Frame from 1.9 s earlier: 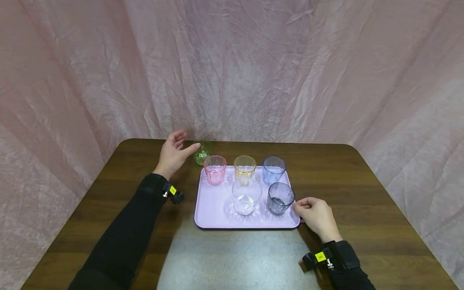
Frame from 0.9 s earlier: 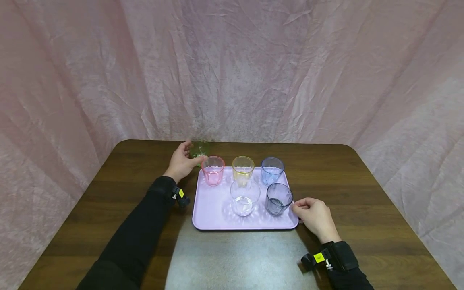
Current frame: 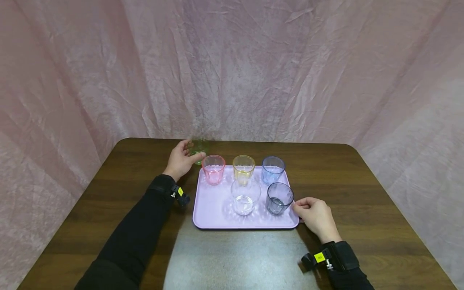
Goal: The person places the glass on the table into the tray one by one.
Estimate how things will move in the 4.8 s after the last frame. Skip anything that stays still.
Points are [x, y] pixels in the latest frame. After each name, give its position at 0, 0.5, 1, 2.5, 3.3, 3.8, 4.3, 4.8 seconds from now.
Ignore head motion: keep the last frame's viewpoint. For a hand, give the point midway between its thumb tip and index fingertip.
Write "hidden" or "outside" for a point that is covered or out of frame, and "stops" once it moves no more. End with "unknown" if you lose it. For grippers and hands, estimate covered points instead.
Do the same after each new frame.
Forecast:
green glass: [199, 151] [197, 149] [193, 144] [201, 150] [210, 170] [212, 182] [213, 192] [213, 197]
left hand: [196, 147] [192, 143] [189, 140] [198, 146] [208, 166] [209, 178] [210, 188] [210, 193]

